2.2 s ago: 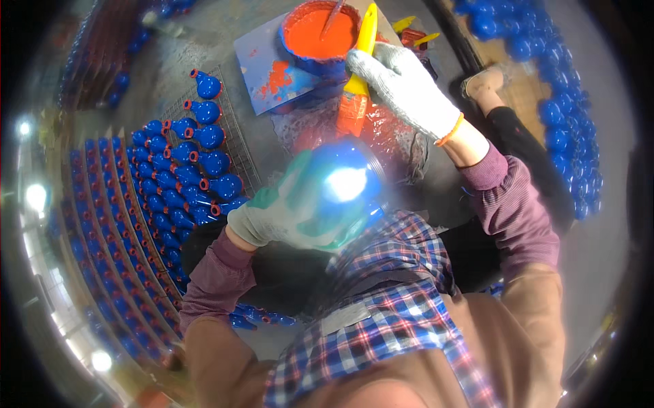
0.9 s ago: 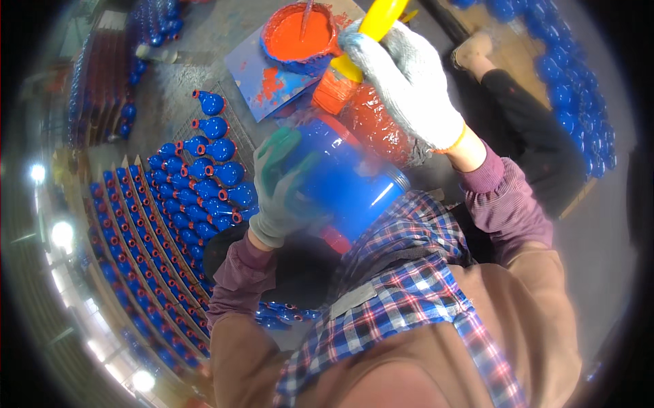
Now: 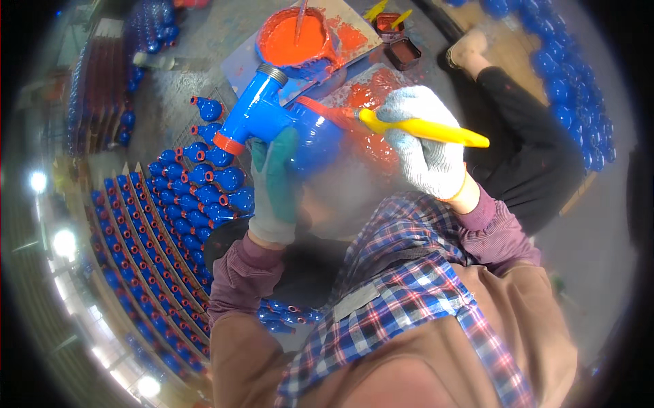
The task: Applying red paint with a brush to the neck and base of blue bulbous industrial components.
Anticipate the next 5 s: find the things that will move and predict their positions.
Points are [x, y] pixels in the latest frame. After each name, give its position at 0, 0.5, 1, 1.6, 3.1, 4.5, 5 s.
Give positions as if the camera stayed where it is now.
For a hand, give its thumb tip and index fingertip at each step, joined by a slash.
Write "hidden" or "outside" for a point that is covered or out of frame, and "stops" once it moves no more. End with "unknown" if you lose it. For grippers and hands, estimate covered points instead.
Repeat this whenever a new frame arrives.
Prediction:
yellow-handled paintbrush: [399, 125] [392, 128] [406, 44] [358, 58] [375, 122] [361, 71] [371, 73]
blue bulbous component: [286, 124] [303, 126] [288, 119] [335, 152] [324, 152] [301, 174] [298, 171]
left hand: [276, 134]/[281, 115] [260, 114]/[312, 105] [296, 139]/[282, 116] [334, 170]/[308, 131] [281, 136]/[330, 129] [248, 167]/[300, 146] [245, 171]/[304, 148]
right hand: [385, 136]/[383, 118] [404, 149]/[395, 132] [406, 38]/[401, 36] [341, 46]/[352, 53] [383, 143]/[378, 126] [396, 75]/[403, 53] [412, 75]/[415, 49]

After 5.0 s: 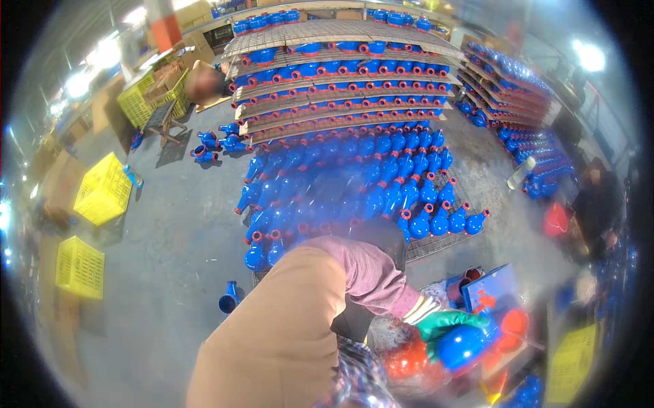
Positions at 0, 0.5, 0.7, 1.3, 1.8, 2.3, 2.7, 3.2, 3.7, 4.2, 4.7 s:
yellow-handled paintbrush: [495, 388] [495, 388] [495, 388] outside outside [509, 405] [512, 378] [492, 405] [470, 388] [480, 400] [482, 394]
blue bulbous component: [466, 346] [464, 344] [464, 343] [465, 345] [457, 330] [460, 349] [452, 356] [460, 346] [454, 346] [452, 328] [456, 328]
left hand: [485, 319]/[472, 349] [484, 322]/[473, 346] [485, 319]/[473, 344] [482, 334]/[480, 344] [437, 336]/[454, 325] [438, 355]/[475, 333] [435, 356]/[471, 344] [437, 357]/[467, 333] [442, 351]/[456, 344] [468, 300]/[460, 330] [470, 298]/[470, 328]
right hand: [492, 406]/[497, 405] outside/[495, 407] [492, 407]/[495, 407] [484, 407]/[485, 406] outside [508, 402]/[518, 399] [508, 376]/[518, 372] [491, 396]/[500, 396] [465, 385]/[476, 385] [473, 399]/[487, 400] [476, 392]/[489, 391]

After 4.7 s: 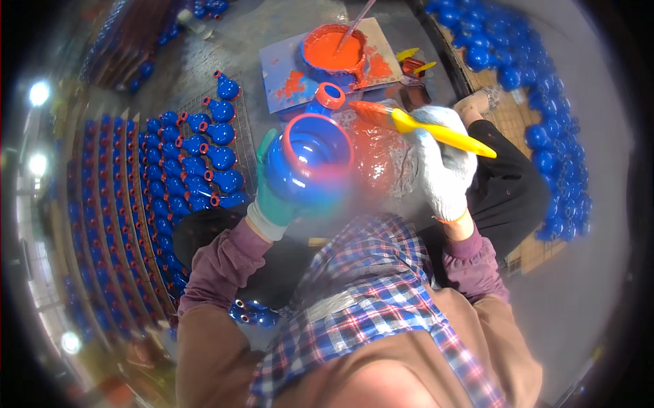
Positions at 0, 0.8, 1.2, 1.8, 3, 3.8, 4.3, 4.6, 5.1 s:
yellow-handled paintbrush: [419, 128] [418, 89] [404, 58] [381, 59] [420, 73] [412, 66] [434, 83] [487, 48] [579, 213]
blue bulbous component: [310, 155] [194, 139] [184, 302] [303, 321] [247, 267] [244, 163] [236, 168] stops
left hand: [271, 137]/[313, 134] [151, 147]/[214, 104] [182, 317]/[178, 302] [295, 322]/[299, 310] [242, 265]/[248, 254] [258, 157]/[236, 170] [264, 176]/[249, 183] [318, 130]/[307, 112] [375, 128]/[383, 113]
right hand: [413, 137]/[418, 115] [429, 100]/[408, 80] [408, 73]/[388, 48] [353, 56]/[343, 34] [423, 103]/[403, 86] [399, 112]/[405, 80] [426, 127]/[415, 100] [469, 80]/[461, 60] [567, 215]/[570, 205]

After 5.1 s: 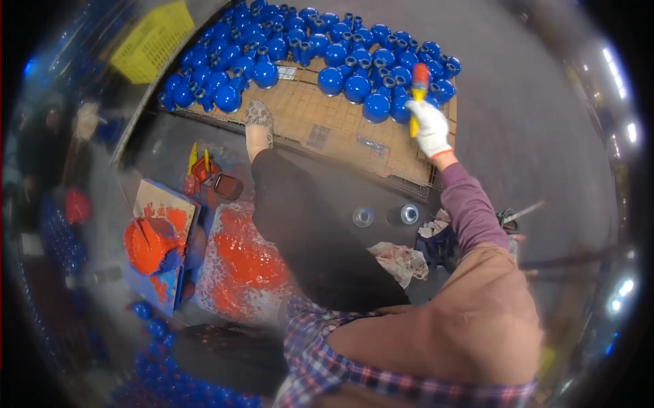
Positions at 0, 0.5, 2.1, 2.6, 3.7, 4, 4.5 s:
yellow-handled paintbrush: [418, 99] hidden [116, 223] [149, 290] [166, 283] [161, 320] [170, 342]
blue bulbous component: hidden hidden [152, 341] [205, 366] [203, 394] [208, 382] [204, 381]
left hand: [227, 244]/[220, 227] [259, 367]/[256, 369] [192, 331]/[148, 368] [218, 374]/[201, 350] [226, 400]/[211, 402] [234, 397]/[229, 398] [218, 389]/[209, 391]
right hand: [410, 116]/[403, 106] [434, 114]/[428, 102] [98, 287]/[100, 254] [141, 295]/[140, 274] [162, 283]/[160, 274] [150, 333]/[162, 311] [181, 352]/[166, 345]

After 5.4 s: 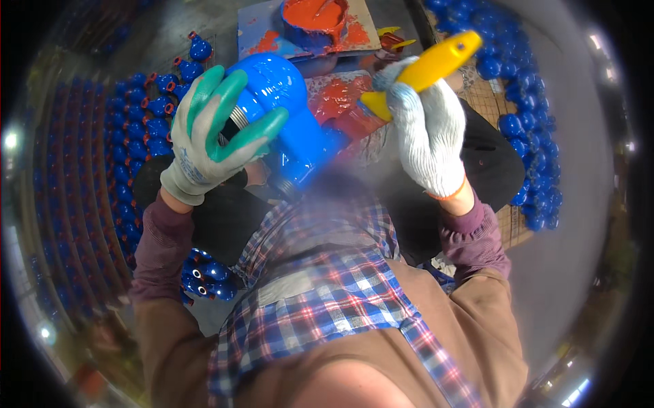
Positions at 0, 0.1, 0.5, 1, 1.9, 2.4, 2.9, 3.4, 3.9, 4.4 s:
yellow-handled paintbrush: [403, 90] [413, 103] [410, 116] [372, 121] [401, 113] [383, 112] [404, 108] [424, 110] [384, 49] [404, 102]
blue bulbous component: [281, 117] [280, 117] [283, 117] [307, 139] [300, 161] [309, 150] [305, 149] [295, 134] [294, 136] [293, 127]
left hand: [270, 147]/[276, 116] [272, 144]/[266, 101] [281, 139]/[247, 95] [300, 140]/[298, 129] [299, 168]/[309, 154] [291, 138]/[319, 134] [276, 136]/[299, 128] [273, 146]/[276, 131] [283, 158]/[259, 109] [291, 152]/[263, 104]
right hand: [381, 103]/[376, 79] [401, 104]/[398, 83] [411, 120]/[407, 98] [366, 125]/[370, 109] [400, 123]/[399, 106] [375, 119]/[378, 100] [396, 116]/[402, 97] [429, 118]/[430, 101] [380, 52]/[377, 35] [389, 103]/[389, 85]

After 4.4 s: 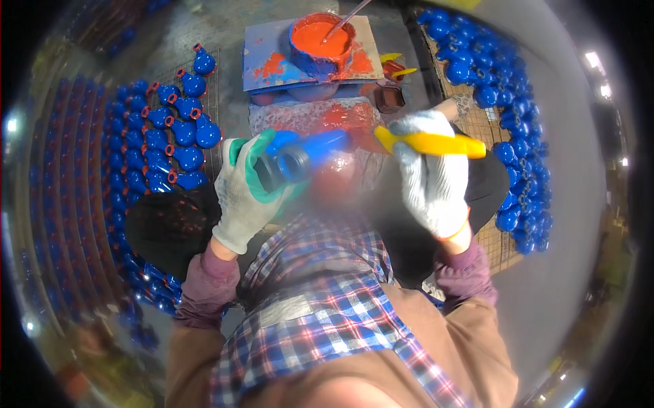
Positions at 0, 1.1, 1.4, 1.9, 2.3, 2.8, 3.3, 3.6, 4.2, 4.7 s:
yellow-handled paintbrush: [409, 143] [372, 166] [412, 150] [434, 110] [420, 103] [392, 78] [369, 43] [350, 43] [394, 64] [349, 64]
blue bulbous component: [298, 156] [315, 165] [306, 178] [290, 175] [280, 121] [254, 83] [242, 98] [244, 92] [305, 130] [321, 164]
left hand: [294, 180]/[271, 133] [275, 149]/[326, 153] [256, 158]/[312, 161] [199, 170]/[240, 153] [244, 100]/[291, 98] [197, 78]/[254, 70] [204, 85]/[251, 85] [208, 83]/[243, 83] [281, 141]/[282, 110] [309, 202]/[333, 181]
right hand: [394, 143]/[397, 127] [377, 179]/[365, 165] [406, 157]/[410, 141] [436, 116]/[438, 102] [432, 104]/[426, 96] [399, 77]/[396, 72] [365, 42]/[371, 41] [345, 45]/[355, 46] [403, 56]/[394, 63] [344, 52]/[343, 56]

